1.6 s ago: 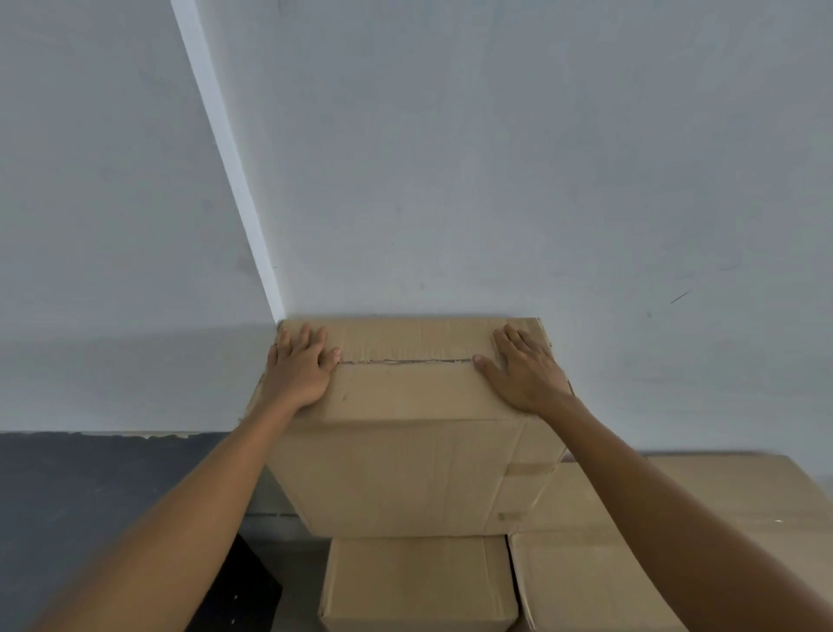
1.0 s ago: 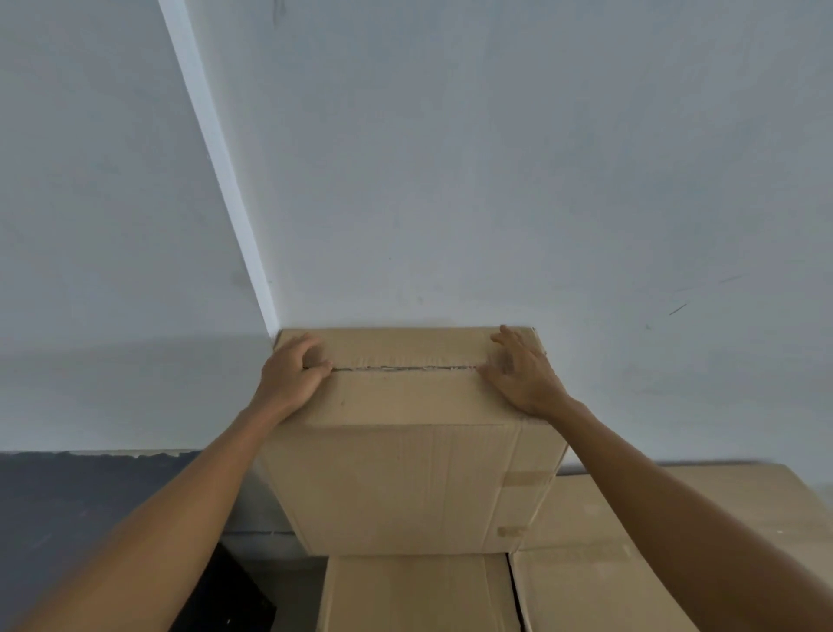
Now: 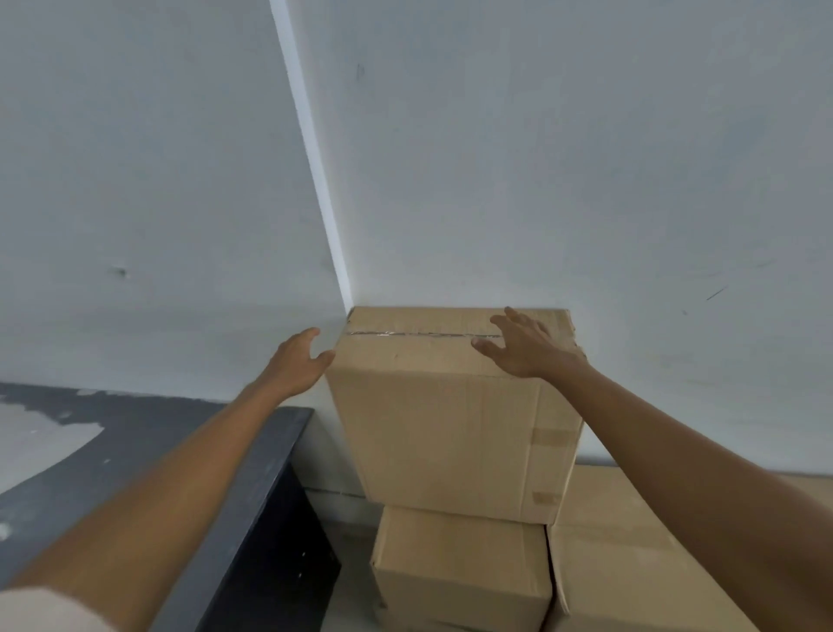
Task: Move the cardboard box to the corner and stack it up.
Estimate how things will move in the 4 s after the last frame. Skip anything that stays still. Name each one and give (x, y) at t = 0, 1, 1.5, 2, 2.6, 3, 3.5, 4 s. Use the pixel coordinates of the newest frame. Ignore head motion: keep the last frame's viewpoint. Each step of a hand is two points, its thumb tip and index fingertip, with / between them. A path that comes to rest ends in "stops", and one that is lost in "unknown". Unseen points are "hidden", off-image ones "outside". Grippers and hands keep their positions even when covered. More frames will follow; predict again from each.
left hand: (332, 351)/(315, 329) (99, 619)/(85, 566) outside unknown
right hand: (475, 338)/(494, 317) (287, 512)/(314, 449) outside unknown

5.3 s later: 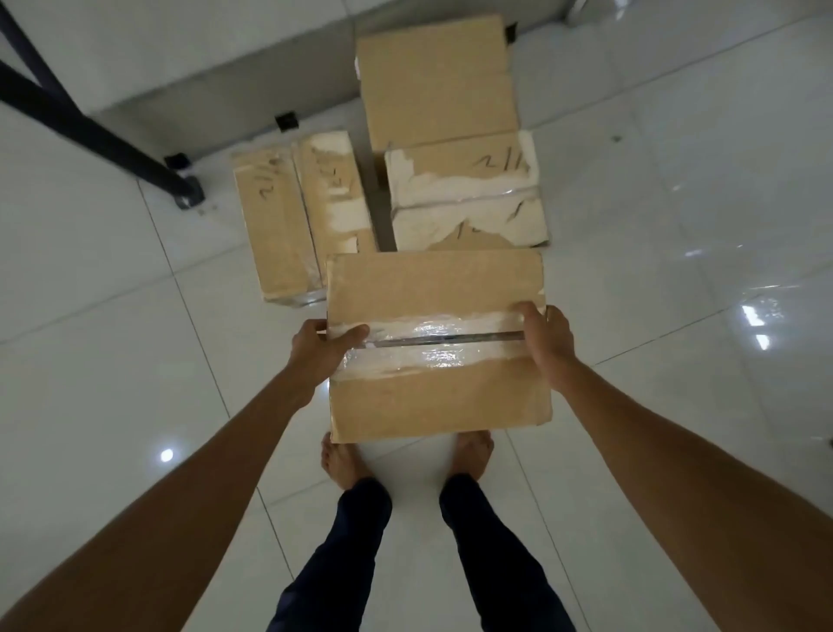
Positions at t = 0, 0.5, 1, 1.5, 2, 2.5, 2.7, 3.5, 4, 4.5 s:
small cardboard box with pale tape stripe: (437, 344) (761, 302) hidden hidden hidden hidden hidden hidden hidden hidden
left hand: (369, 324)/(346, 332) (643, 121)/(509, 122) unknown
right hand: (521, 303)/(534, 311) outside unknown

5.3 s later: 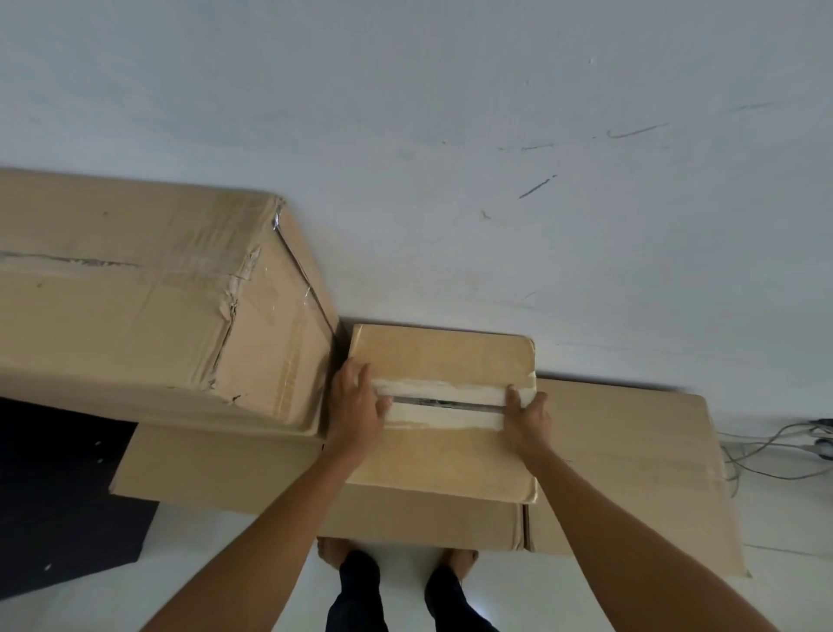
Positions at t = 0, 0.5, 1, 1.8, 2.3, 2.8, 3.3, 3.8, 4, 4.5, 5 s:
small cardboard box with pale tape stripe: (441, 410) (427, 404) (424, 403) (421, 422) (421, 422) (421, 422) hidden hidden hidden hidden hidden
left hand: (387, 395)/(367, 363) (389, 399)/(358, 361) (387, 410)/(366, 375) (362, 438)/(353, 404) (145, 607)/(118, 540) outside unknown
right hand: (511, 389)/(524, 403) (496, 387)/(510, 397) (490, 381)/(517, 392) (437, 389)/(467, 349) (284, 530)/(324, 458) outside unknown

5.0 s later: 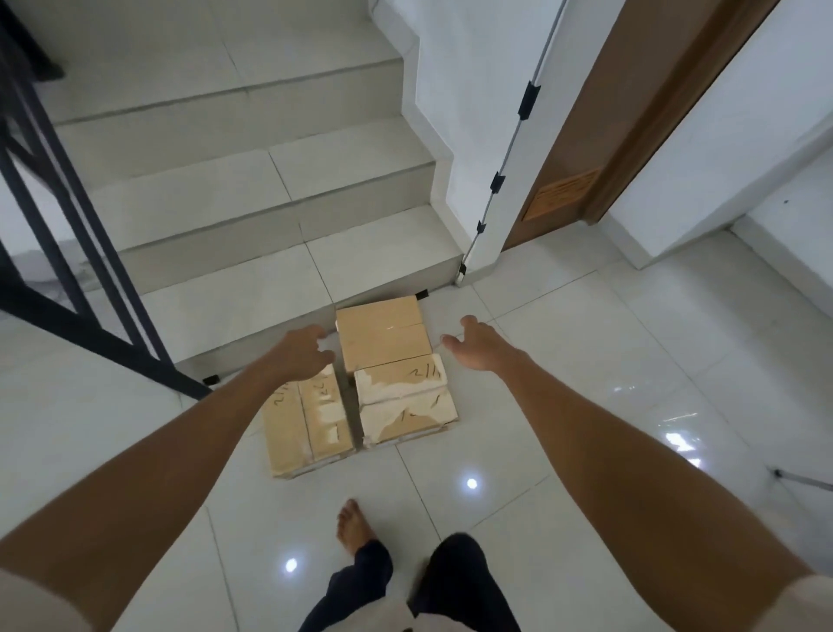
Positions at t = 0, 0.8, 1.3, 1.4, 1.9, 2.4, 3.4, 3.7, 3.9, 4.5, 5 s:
small cardboard box with torn top and white label: (405, 399) (405, 399) (405, 399) (409, 400) (427, 363) (478, 266) (705, 440) outside outside outside hidden
left hand: (335, 350)/(322, 332) (366, 382)/(356, 378) (377, 396)/(359, 408) (380, 395)/(361, 407) (390, 345)/(371, 355) (427, 223)/(412, 243) (729, 339)/(651, 338) outside/(819, 542) outside outside unknown
right hand: (445, 333)/(465, 322) (439, 357)/(454, 357) (437, 375)/(446, 384) (441, 375)/(450, 383) (471, 328)/(483, 342) (563, 236)/(568, 258) outside outside outside unknown

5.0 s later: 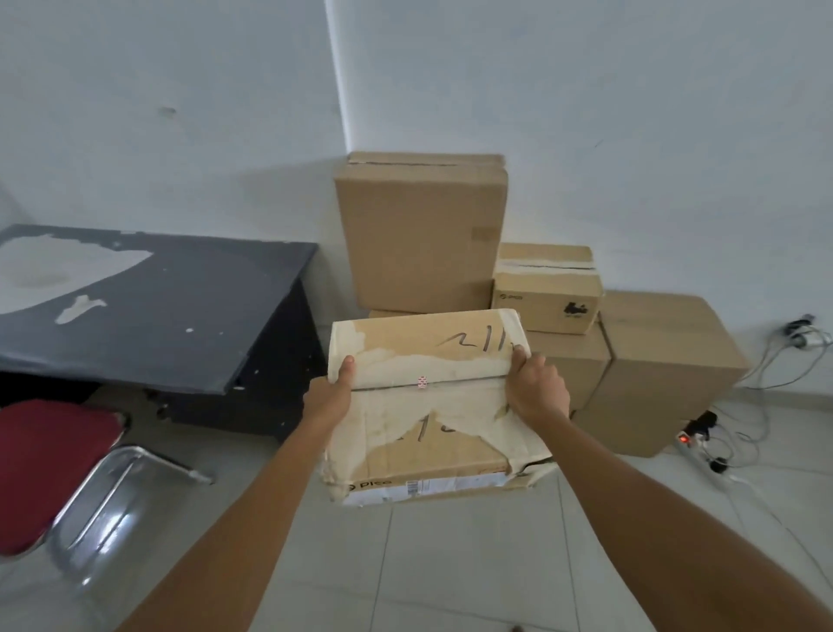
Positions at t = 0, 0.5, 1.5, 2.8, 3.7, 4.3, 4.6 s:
small cardboard box with torn top and white label: (432, 404) (547, 332) (564, 279) (558, 259) (548, 249) stops
left hand: (349, 353)/(332, 379) (490, 281)/(473, 307) (526, 230)/(508, 254) (550, 218)/(522, 216) (524, 212)/(516, 217) (528, 210)/(523, 218) (530, 209)/(525, 219)
right hand: (522, 345)/(528, 368) (638, 277)/(635, 303) (629, 234)/(630, 257) (616, 218)/(617, 236) (598, 208)/(606, 224) (598, 207)/(606, 223) (597, 215)/(606, 210)

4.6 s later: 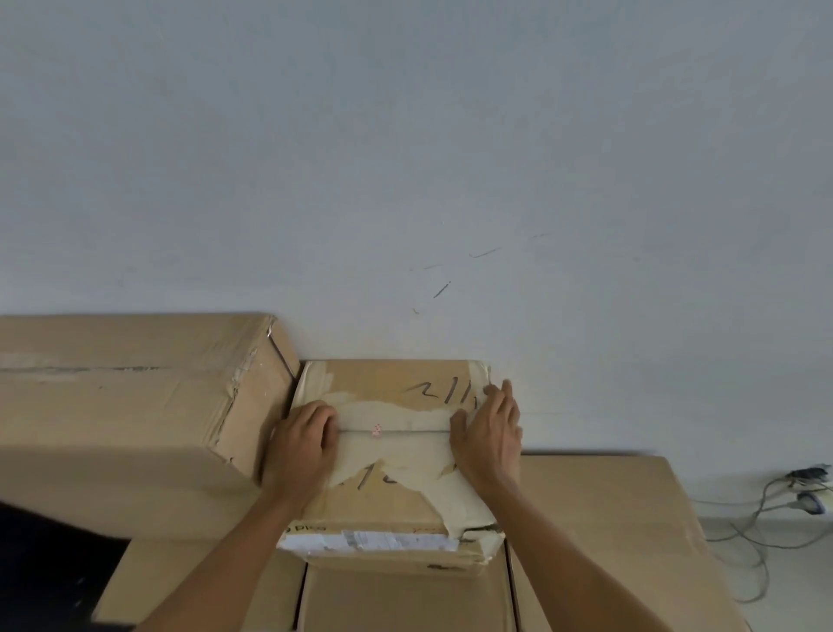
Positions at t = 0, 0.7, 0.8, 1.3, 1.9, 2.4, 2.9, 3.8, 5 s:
left hand: (330, 419)/(331, 428) (326, 476)/(324, 437) (316, 486)/(316, 444) outside/(127, 593) unknown
right hand: (465, 412)/(486, 391) (381, 479)/(414, 421) (369, 495)/(404, 428) outside/(326, 519) unknown

